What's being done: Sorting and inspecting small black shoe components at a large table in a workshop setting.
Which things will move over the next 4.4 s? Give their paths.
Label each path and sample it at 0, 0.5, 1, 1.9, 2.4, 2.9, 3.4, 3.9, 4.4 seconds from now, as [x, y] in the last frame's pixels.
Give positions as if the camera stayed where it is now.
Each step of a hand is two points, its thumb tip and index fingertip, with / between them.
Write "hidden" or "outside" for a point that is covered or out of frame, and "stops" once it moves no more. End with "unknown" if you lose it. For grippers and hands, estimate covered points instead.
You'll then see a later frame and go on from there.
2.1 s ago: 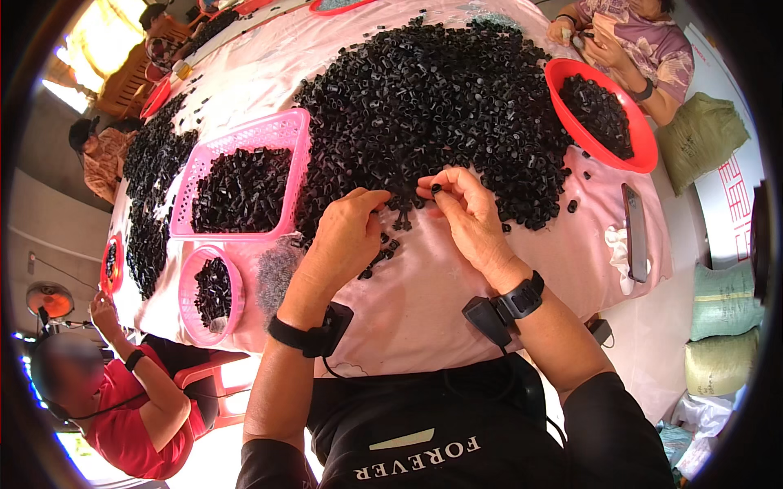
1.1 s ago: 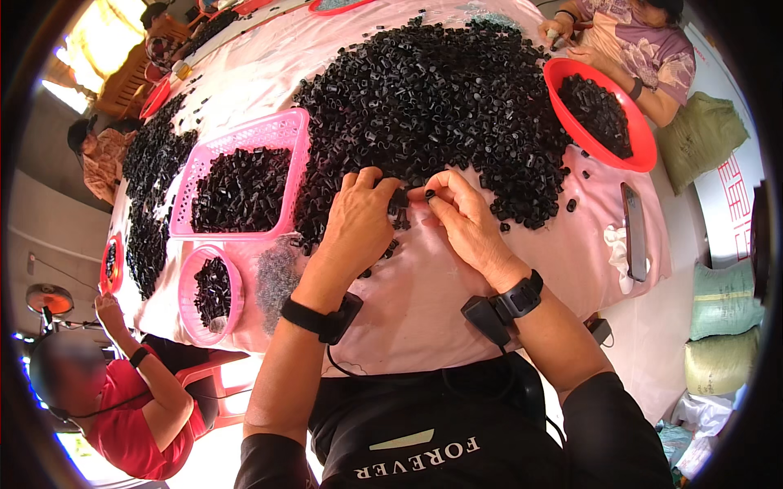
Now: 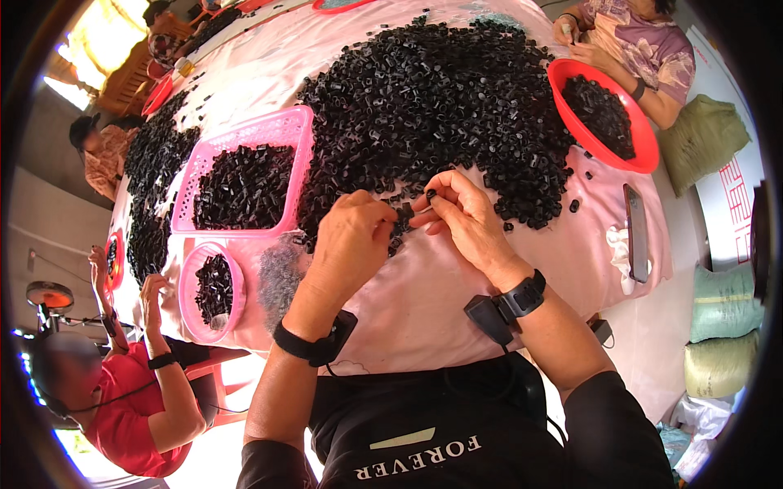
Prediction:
small black plastic component: [431, 194] [429, 196] [419, 209] [415, 214] [413, 218] [415, 212] [411, 220] [404, 235] [405, 230]
left hand: [378, 222]/[389, 206] [385, 232]/[391, 218] [348, 238]/[353, 229] [315, 275]/[318, 263] [340, 280]/[346, 262] [367, 260]/[381, 246] [369, 255]/[374, 246] [388, 243]/[391, 234] [391, 227]/[390, 222]
right hand: [435, 199]/[425, 195] [431, 199]/[423, 194] [421, 211]/[415, 209] [417, 217]/[411, 215] [416, 221]/[406, 217] [419, 216]/[409, 213] [414, 223]/[405, 219] [406, 239]/[396, 230] [407, 234]/[398, 228]

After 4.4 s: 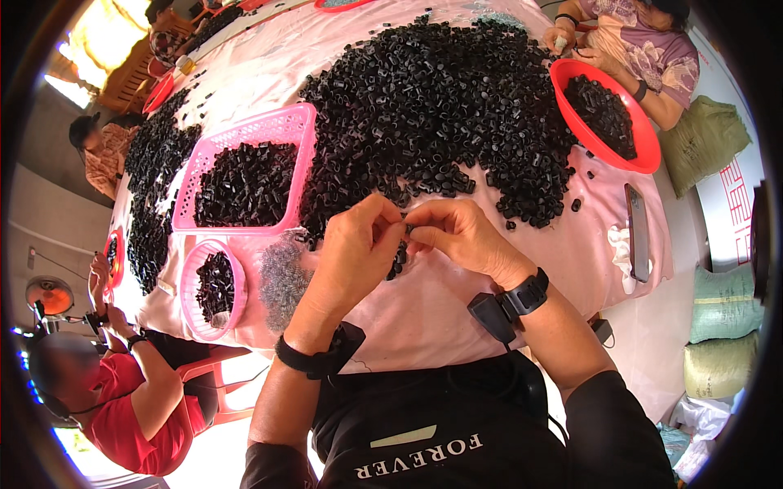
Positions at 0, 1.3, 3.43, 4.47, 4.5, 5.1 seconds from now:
small black plastic component: [409, 227] [426, 195] [424, 200] stops
left hand: [395, 225]/[393, 219] [388, 223]/[392, 215] [397, 243]/[396, 230] [405, 204]/[405, 197] [404, 203]/[405, 196] [411, 200]/[421, 189]
right hand: [410, 232]/[402, 226] [428, 199]/[421, 195] [425, 205]/[418, 202] [418, 215]/[410, 212] [417, 214]/[409, 212] [424, 199]/[414, 206]

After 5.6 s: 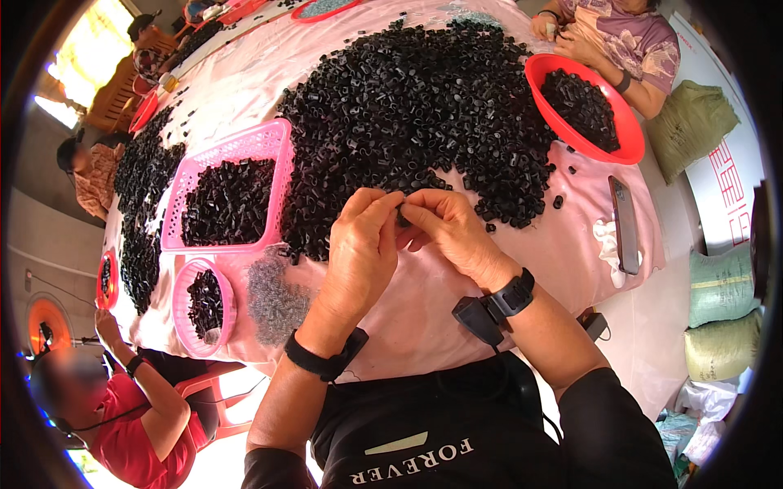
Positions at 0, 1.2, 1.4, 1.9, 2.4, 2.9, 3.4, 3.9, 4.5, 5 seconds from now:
small black plastic component: [400, 210] [403, 212] [376, 205] hidden hidden hidden hidden hidden hidden hidden
small black plastic component: hidden hidden hidden hidden hidden hidden hidden [395, 214] [405, 206] [407, 202]
left hand: [392, 213]/[398, 200] [404, 231]/[401, 211] [381, 212]/[371, 196] [364, 231]/[377, 221] [374, 244]/[387, 235] [380, 213]/[380, 205] [372, 227]/[380, 214] [385, 219]/[394, 206] [367, 238]/[382, 223] [366, 242]/[380, 231]
right hand: [404, 206]/[394, 215] [403, 205]/[398, 225] [417, 188]/[408, 204] [421, 187]/[412, 194] [416, 190]/[408, 195] [426, 185]/[416, 186] [412, 197]/[404, 197] [404, 209]/[394, 204] [404, 213]/[395, 201] [407, 207]/[398, 197]

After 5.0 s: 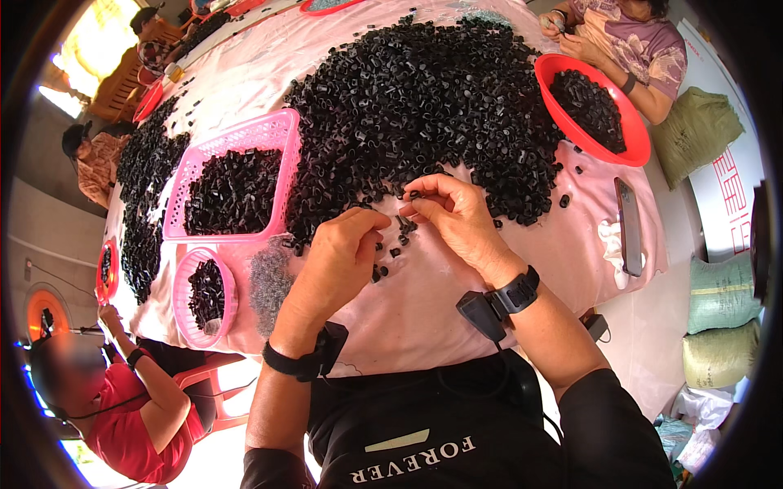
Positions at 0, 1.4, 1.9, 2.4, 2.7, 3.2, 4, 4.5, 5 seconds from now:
small black plastic component: [415, 196] [400, 211] [408, 198] [411, 200] [409, 202] [408, 202] [407, 203] [400, 213] [402, 212]
left hand: [372, 234]/[387, 223] [387, 210]/[394, 198] [381, 246]/[391, 239] [319, 286]/[320, 279] [328, 287]/[332, 282] [366, 228]/[371, 219] [351, 278]/[356, 268] [382, 214]/[385, 207] [388, 209]/[398, 203]
right hand: [414, 201]/[405, 190] [402, 218]/[394, 210] [408, 204]/[404, 199] [411, 205]/[405, 200] [408, 208]/[403, 202] [406, 208]/[401, 202] [408, 210]/[402, 205] [400, 220]/[393, 213] [400, 221]/[394, 215]

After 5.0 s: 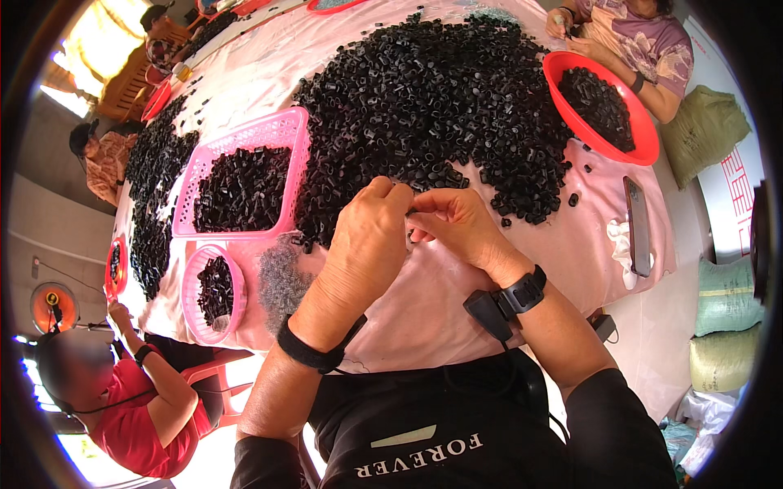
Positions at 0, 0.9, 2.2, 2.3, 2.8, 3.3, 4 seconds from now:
small black plastic component: [411, 210] [415, 201] [408, 209] [415, 209] [414, 206] [368, 186] hidden
left hand: [397, 207]/[406, 201] [394, 242]/[400, 235] [403, 217]/[406, 196] [417, 224]/[414, 190] [416, 224]/[411, 191] [377, 190]/[364, 178] [396, 208]/[412, 187]
right hand: [409, 218]/[403, 213] [415, 209]/[412, 205] [413, 209]/[407, 213] [418, 202]/[409, 209] [416, 206]/[407, 214] [432, 179]/[420, 195] [452, 172]/[440, 169]

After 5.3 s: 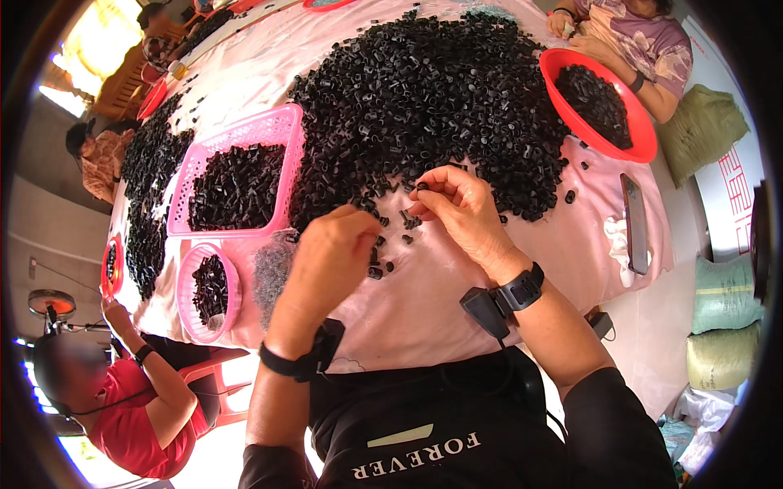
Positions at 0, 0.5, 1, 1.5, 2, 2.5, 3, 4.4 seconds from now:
small black plastic component: [421, 186] [416, 191] [407, 207] [408, 205] [414, 192] [410, 197] [405, 205] [415, 197]
left hand: [367, 235]/[376, 226] [350, 274]/[351, 265] [380, 218]/[376, 210] [398, 204]/[399, 197] [404, 248]/[408, 238] [377, 208]/[387, 200] [395, 192]/[402, 180] [419, 217]/[415, 183]
right hand: [419, 189]/[418, 189] [416, 195]/[413, 193] [407, 213]/[402, 206] [405, 214]/[399, 205] [415, 196]/[411, 194] [409, 203]/[407, 200] [404, 213]/[401, 209] [416, 199]/[406, 208]

